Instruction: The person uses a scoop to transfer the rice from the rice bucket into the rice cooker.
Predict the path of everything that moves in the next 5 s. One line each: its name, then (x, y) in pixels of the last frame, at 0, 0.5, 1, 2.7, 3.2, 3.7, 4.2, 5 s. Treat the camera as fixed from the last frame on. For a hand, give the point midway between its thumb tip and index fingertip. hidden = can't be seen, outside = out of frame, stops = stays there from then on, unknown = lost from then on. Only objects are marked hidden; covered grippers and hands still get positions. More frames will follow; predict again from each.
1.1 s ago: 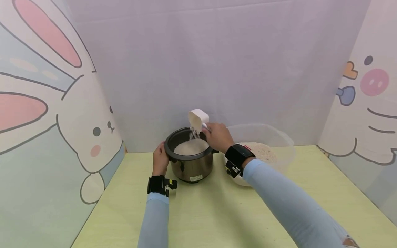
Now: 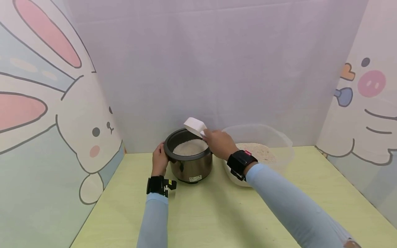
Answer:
white plastic rice scoop: (196, 127) (201, 126) (230, 124) (265, 159) (262, 159) (259, 160) (251, 159) (245, 157)
right hand: (207, 138) (212, 137) (238, 135) (275, 154) unknown

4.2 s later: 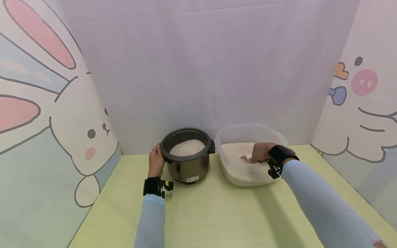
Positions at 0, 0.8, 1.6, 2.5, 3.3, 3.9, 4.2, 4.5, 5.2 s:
white plastic rice scoop: (247, 158) (242, 156) (239, 149) (234, 129) (209, 120) (202, 119) (201, 120) (198, 122) (193, 123)
right hand: (256, 160) (249, 159) (250, 150) (244, 134) (218, 128) (213, 127) (210, 129) (207, 131) (200, 134)

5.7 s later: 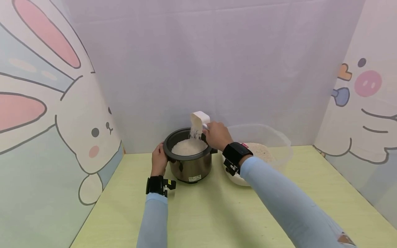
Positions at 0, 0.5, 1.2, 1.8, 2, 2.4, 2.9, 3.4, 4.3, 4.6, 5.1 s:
white plastic rice scoop: (200, 121) (200, 121) (198, 127) (210, 121) (222, 119) (241, 127) (248, 138) (249, 146) (244, 154) stops
right hand: (207, 133) (207, 134) (208, 139) (219, 134) (231, 133) (249, 140) (254, 149) (257, 154) (253, 158) stops

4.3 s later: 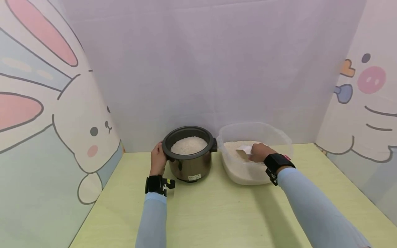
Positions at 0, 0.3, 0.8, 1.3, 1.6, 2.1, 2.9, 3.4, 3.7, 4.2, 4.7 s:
white plastic rice scoop: (244, 152) (243, 152) (243, 153) (240, 154) (237, 153) (235, 150) (238, 140) (243, 133) (242, 127) (228, 122) (214, 123)
right hand: (254, 157) (253, 158) (252, 158) (251, 158) (248, 157) (247, 152) (249, 144) (252, 138) (249, 132) (235, 129) (223, 133)

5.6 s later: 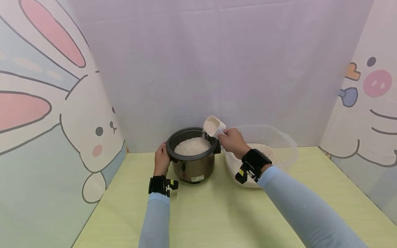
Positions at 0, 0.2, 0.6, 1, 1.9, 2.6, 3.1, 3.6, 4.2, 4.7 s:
white plastic rice scoop: (214, 127) (212, 127) (208, 130) (204, 129) (204, 129) (204, 131) (208, 129) (230, 123) (250, 139) (253, 150)
right hand: (221, 137) (218, 136) (215, 141) (212, 141) (214, 143) (215, 143) (219, 140) (240, 135) (259, 150) (262, 158)

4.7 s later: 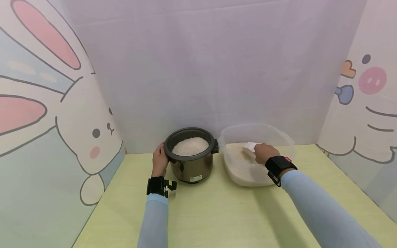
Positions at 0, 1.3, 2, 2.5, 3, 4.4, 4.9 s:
white plastic rice scoop: (251, 149) (243, 156) (241, 158) (240, 157) (238, 157) (238, 146) (241, 138)
right hand: (259, 157) (255, 160) (252, 161) (247, 160) (248, 159) (250, 148) (253, 142)

